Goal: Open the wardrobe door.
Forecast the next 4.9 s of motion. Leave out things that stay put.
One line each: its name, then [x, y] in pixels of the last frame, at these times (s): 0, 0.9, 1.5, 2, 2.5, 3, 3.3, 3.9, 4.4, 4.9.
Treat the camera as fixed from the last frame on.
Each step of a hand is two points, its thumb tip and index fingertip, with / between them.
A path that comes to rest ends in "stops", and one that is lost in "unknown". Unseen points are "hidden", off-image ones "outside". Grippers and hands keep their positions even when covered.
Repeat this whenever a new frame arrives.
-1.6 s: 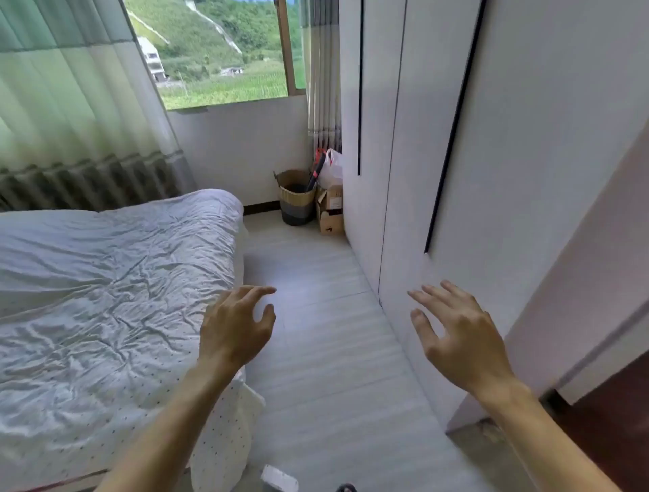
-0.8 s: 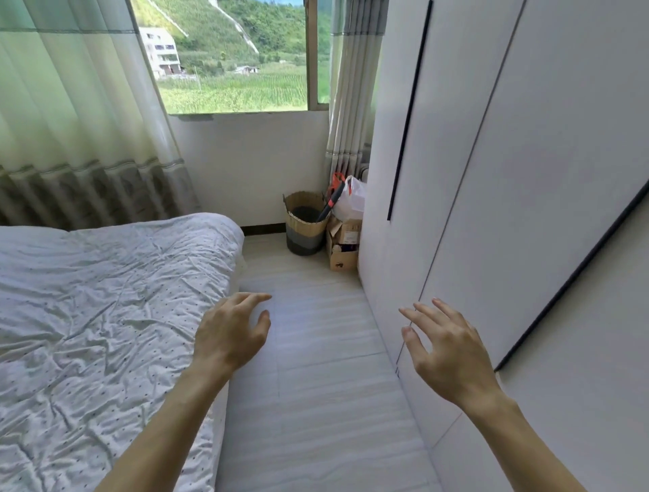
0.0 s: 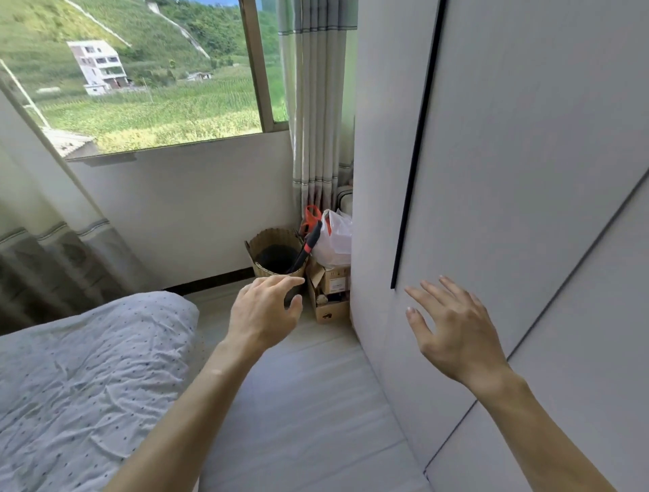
wardrobe door with long black handle: [385, 157] [397, 120] [388, 107] [341, 118] [312, 119] [312, 121] [307, 141] stops
plain wardrobe door without handle: [512, 188] [512, 188] [512, 188] [512, 188] [512, 188] [512, 188] [512, 188] [512, 188] [603, 102] [555, 122]
left hand: [299, 295]/[302, 276] [420, 108]/[417, 75] [404, 114]/[397, 70] [321, 118]/[311, 74] [251, 86]/[233, 43] [237, 95]/[229, 64] [250, 121]/[254, 95] [393, 124]/[402, 100] [432, 125]/[438, 123] [394, 127]/[397, 126]
right hand: [415, 310]/[409, 291] [450, 103]/[458, 61] [453, 104]/[458, 64] [327, 137]/[348, 108] [254, 153]/[270, 119] [268, 164]/[272, 132] [285, 166]/[284, 144] [426, 113]/[445, 89] [458, 134]/[481, 94] [424, 142]/[446, 104]

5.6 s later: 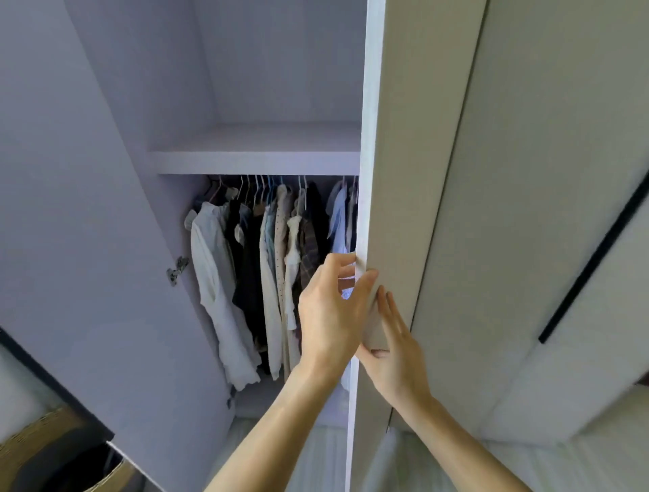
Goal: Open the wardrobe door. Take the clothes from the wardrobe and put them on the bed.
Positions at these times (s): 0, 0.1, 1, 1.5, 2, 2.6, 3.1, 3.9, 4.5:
plain wardrobe door without handle: [398, 223] [409, 233] [443, 269] [447, 303] [447, 303] hidden hidden hidden hidden
blue jeans on black hanger: hidden hidden hidden hidden hidden hidden [216, 198] [208, 196] [192, 245]
left hand: [373, 271]/[361, 261] [399, 281]/[385, 268] [495, 353]/[504, 315] [264, 441]/[264, 413] [174, 340]/[170, 315] [191, 215]/[183, 206] [214, 205]/[209, 211] [199, 198]/[202, 200] [172, 238]/[174, 238]
right hand: [349, 335]/[382, 285] [368, 351]/[402, 299] [511, 393]/[522, 367] [341, 383]/[330, 365] [235, 288]/[234, 271] [221, 165]/[220, 141] [225, 168]/[221, 145] [225, 168]/[220, 145] [212, 211]/[210, 191]

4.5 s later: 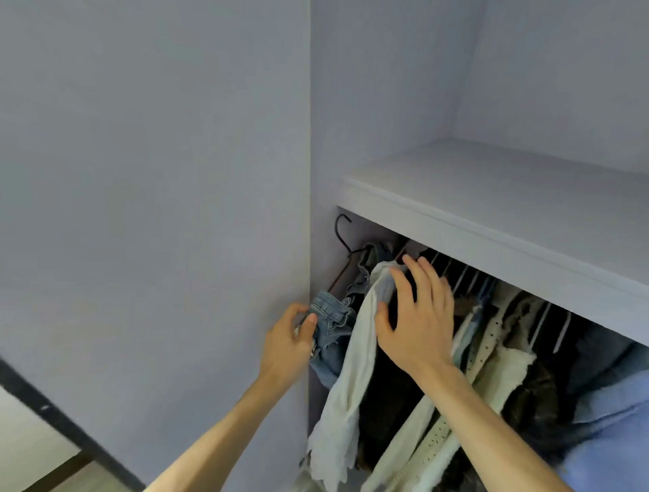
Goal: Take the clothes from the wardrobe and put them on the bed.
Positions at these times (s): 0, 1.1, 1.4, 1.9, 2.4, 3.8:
blue jeans on black hanger: [333, 340] hidden hidden hidden hidden outside

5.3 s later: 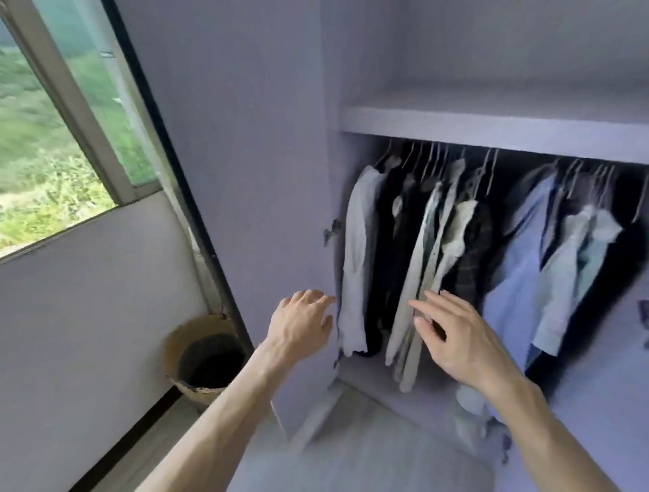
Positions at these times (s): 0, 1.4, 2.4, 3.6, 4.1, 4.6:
white blouse on pink hanger: [358, 259] [369, 225] [365, 223] [304, 393] outside hidden
left hand: [330, 312]/[338, 291] [382, 168]/[381, 172] [368, 175]/[370, 171] [238, 440]/[239, 431] outside unknown
right hand: [420, 320]/[411, 299] [444, 138]/[444, 109] [442, 148]/[444, 109] [269, 305]/[266, 308] outside unknown

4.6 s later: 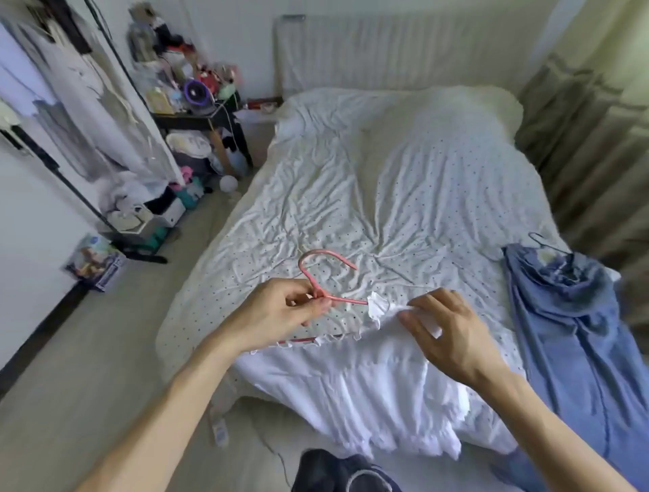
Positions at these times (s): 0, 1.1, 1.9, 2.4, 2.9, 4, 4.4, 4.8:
white blouse on pink hanger: [365, 391] [201, 233] [244, 241] [243, 262] [239, 264] hidden hidden hidden
left hand: [332, 302]/[330, 309] [226, 155]/[227, 152] [263, 198]/[267, 193] [253, 291]/[260, 282] [294, 266]/[298, 265] unknown
right hand: [405, 312]/[409, 311] [274, 199]/[279, 196] [280, 273]/[286, 257] [279, 291]/[286, 287] [348, 282]/[353, 281] unknown

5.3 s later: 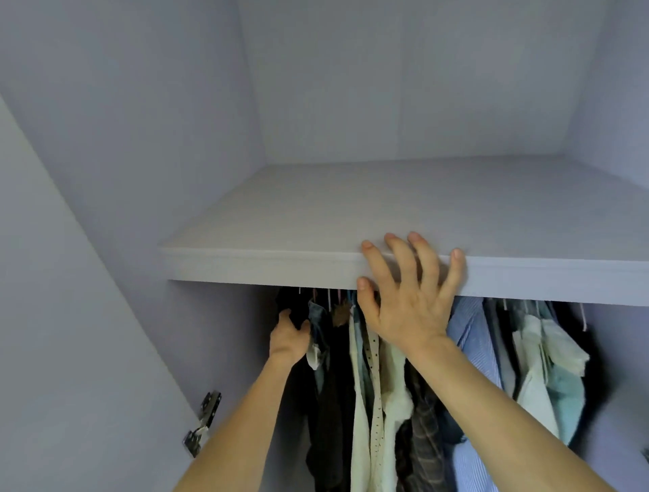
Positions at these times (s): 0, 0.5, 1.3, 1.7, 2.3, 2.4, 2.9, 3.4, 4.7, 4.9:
black trousers on white hanger: [299, 380] [300, 387] [283, 416] outside hidden hidden hidden hidden hidden hidden
left hand: [305, 323]/[289, 310] [290, 307]/[287, 299] [258, 368]/[262, 356] outside unknown
right hand: [370, 269]/[375, 236] [368, 269]/[375, 236] [365, 278]/[379, 233] outside/[197, 429] unknown

